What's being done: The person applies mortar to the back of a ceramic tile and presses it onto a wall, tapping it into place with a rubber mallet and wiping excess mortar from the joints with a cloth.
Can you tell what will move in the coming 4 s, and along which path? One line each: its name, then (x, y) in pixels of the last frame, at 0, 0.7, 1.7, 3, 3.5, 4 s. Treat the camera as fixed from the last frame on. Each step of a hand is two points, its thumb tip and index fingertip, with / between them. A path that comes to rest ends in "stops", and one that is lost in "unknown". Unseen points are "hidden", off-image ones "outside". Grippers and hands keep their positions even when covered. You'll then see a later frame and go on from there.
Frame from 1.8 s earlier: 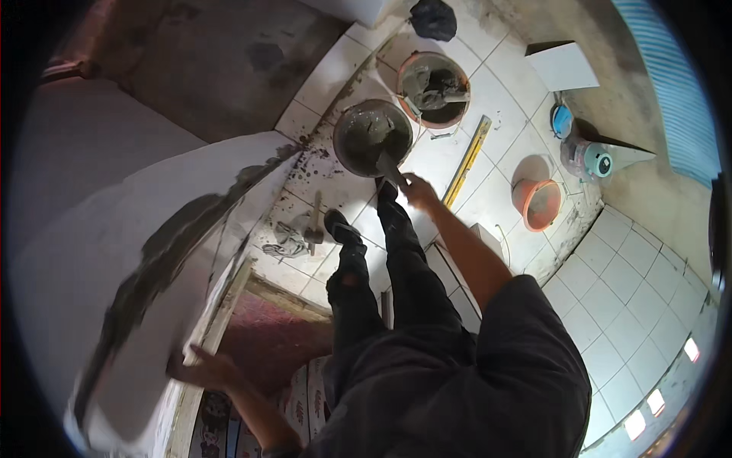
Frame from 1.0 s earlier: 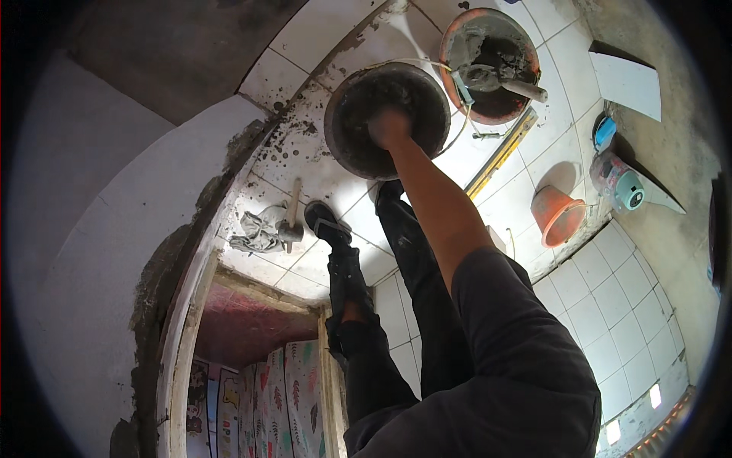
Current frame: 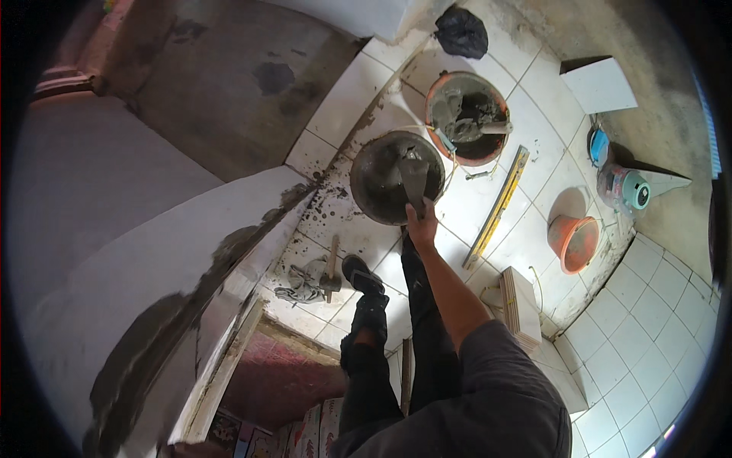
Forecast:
mortar-covered putty knife: (415, 191) (188, 457) hidden hidden hidden outside
left hand: (167, 442)/(160, 438) (191, 423)/(174, 422) (195, 425)/(166, 420) (190, 425)/(166, 421) (190, 423)/(168, 419) (198, 425)/(168, 421)
right hand: (410, 205)/(426, 195) outside/(223, 455) unknown

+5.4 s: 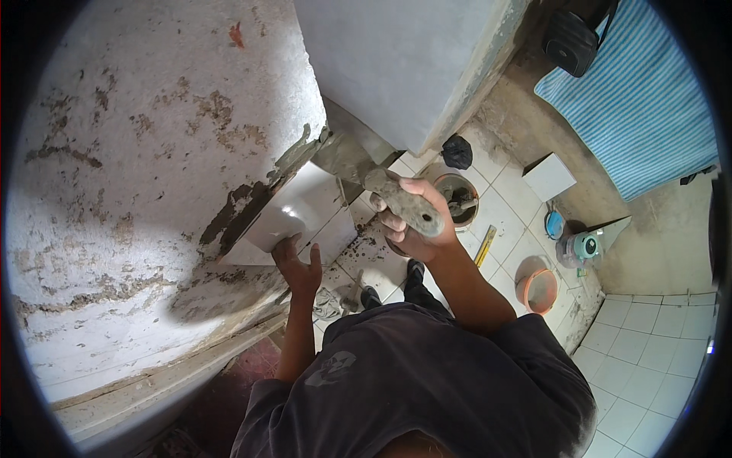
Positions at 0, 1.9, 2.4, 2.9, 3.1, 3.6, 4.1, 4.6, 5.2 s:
mortar-covered putty knife: (369, 176) (388, 173) (352, 155) (353, 116) (367, 108) (352, 192) (313, 214) (321, 210) (388, 189)
left hand: (315, 246)/(298, 236) (314, 252)/(298, 238) (308, 247)/(291, 238) (310, 243)/(294, 238) (310, 243)/(294, 237) (296, 239)/(297, 230) (275, 234)/(302, 227) (274, 231)/(302, 225) (264, 238)/(292, 227)
right hand: (406, 179)/(380, 179) (403, 181)/(393, 178) (365, 151)/(364, 147) (369, 109)/(371, 109) (389, 104)/(385, 106) (367, 220)/(361, 191) (325, 245)/(319, 213) (355, 240)/(336, 203) (399, 201)/(390, 192)

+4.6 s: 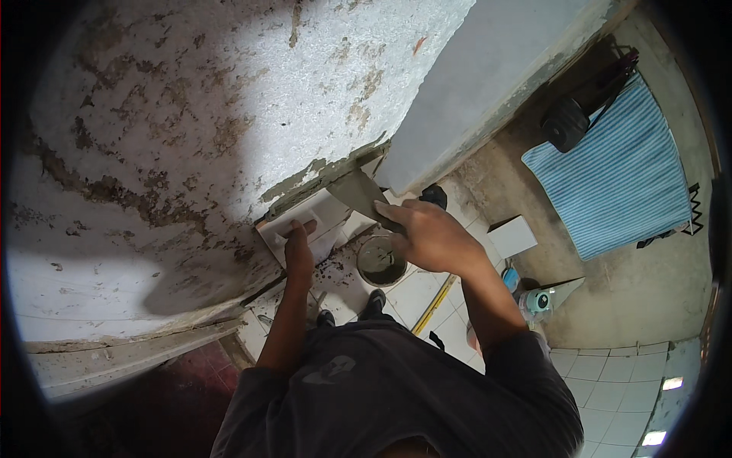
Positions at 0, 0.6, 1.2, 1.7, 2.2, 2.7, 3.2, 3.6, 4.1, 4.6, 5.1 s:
mortar-covered putty knife: (372, 206) (401, 211) (377, 221) (396, 207) (404, 200) (418, 184) (415, 183) (395, 199) (345, 226) (307, 250) (285, 240)
left hand: (293, 220)/(315, 224) (282, 225)/(304, 224) (270, 226)/(293, 223) (269, 227)/(292, 224) (272, 227)/(298, 226) (274, 227)/(299, 226) (278, 228)/(303, 227) (286, 226)/(309, 225) (290, 227)/(312, 225) (306, 241)/(311, 229) (295, 252)/(296, 237)
right hand: (398, 238)/(386, 203) (409, 222)/(400, 214) (382, 216)/(375, 217) (400, 203)/(394, 209) (411, 197)/(399, 198) (433, 186)/(413, 184) (424, 193)/(410, 188) (400, 210)/(390, 202) (343, 247)/(334, 237) (304, 274)/(297, 270) (284, 268)/(289, 249)

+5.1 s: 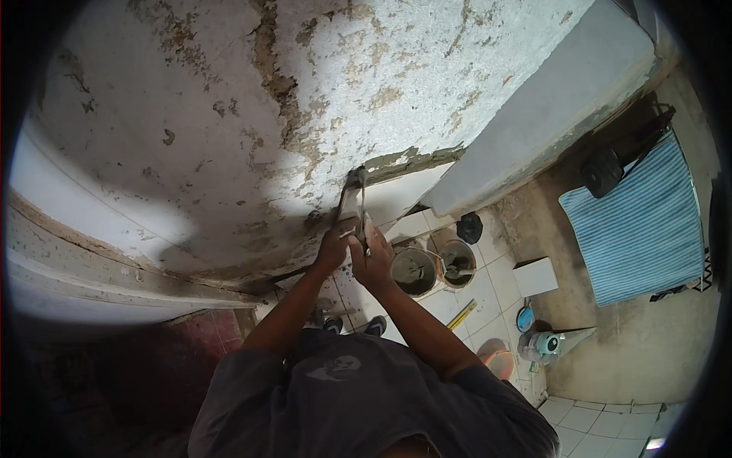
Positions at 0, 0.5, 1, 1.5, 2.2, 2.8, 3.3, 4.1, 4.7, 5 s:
mortar-covered putty knife: (359, 212) (353, 212) (397, 234) (384, 216) (388, 216) (425, 198) (408, 189) (458, 200) (470, 188) (475, 184)
left hand: (353, 233)/(356, 220) (337, 228)/(346, 224) stops
right hand: (352, 237)/(361, 221) (347, 229)/(359, 212) (386, 257)/(394, 231) (386, 244)/(392, 215) (395, 243)/(398, 216) (426, 226)/(433, 201) (396, 208)/(412, 190) (460, 207)/(459, 192) (475, 185)/(468, 181) (482, 183)/(471, 181)

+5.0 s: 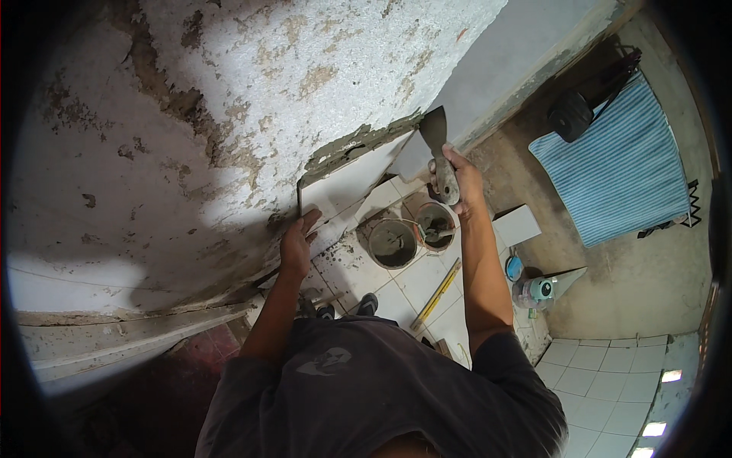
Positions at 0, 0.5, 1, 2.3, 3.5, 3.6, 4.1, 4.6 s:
mortar-covered putty knife: (439, 150) (421, 165) (361, 195) (339, 234) (359, 224) (353, 216) (376, 210) (342, 235)
left hand: (300, 219)/(315, 209) (299, 219)/(315, 210) (299, 219)/(315, 209) (315, 227)/(318, 217) stops
right hand: (447, 148)/(435, 148) (424, 162)/(415, 162) (359, 201)/(354, 187) (360, 260)/(342, 238) (383, 240)/(371, 219) (373, 228)/(359, 210) (392, 222)/(383, 212) (358, 260)/(355, 244)

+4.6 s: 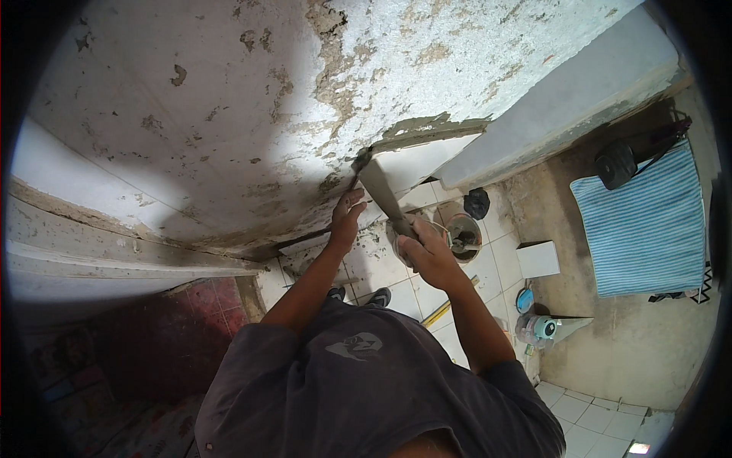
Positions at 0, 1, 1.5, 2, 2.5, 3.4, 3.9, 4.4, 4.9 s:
mortar-covered putty knife: (392, 212) (388, 217) (377, 209) (404, 211) (411, 194) (446, 184) (500, 176) (466, 217) (411, 249)
left hand: (363, 205)/(363, 192) (362, 204)/(363, 193) (361, 204)/(362, 193) (360, 205)/(361, 194) (360, 203)/(361, 192) (357, 203)/(360, 192) (356, 202)/(359, 193) (340, 236)/(343, 240) (305, 278)/(303, 277)
right hand: (402, 239)/(401, 224) (390, 247)/(393, 225) (379, 231)/(383, 209) (415, 239)/(406, 217) (430, 209)/(413, 199) (465, 198)/(449, 187) (510, 188)/(499, 179) (466, 223)/(465, 216) (411, 258)/(412, 255)

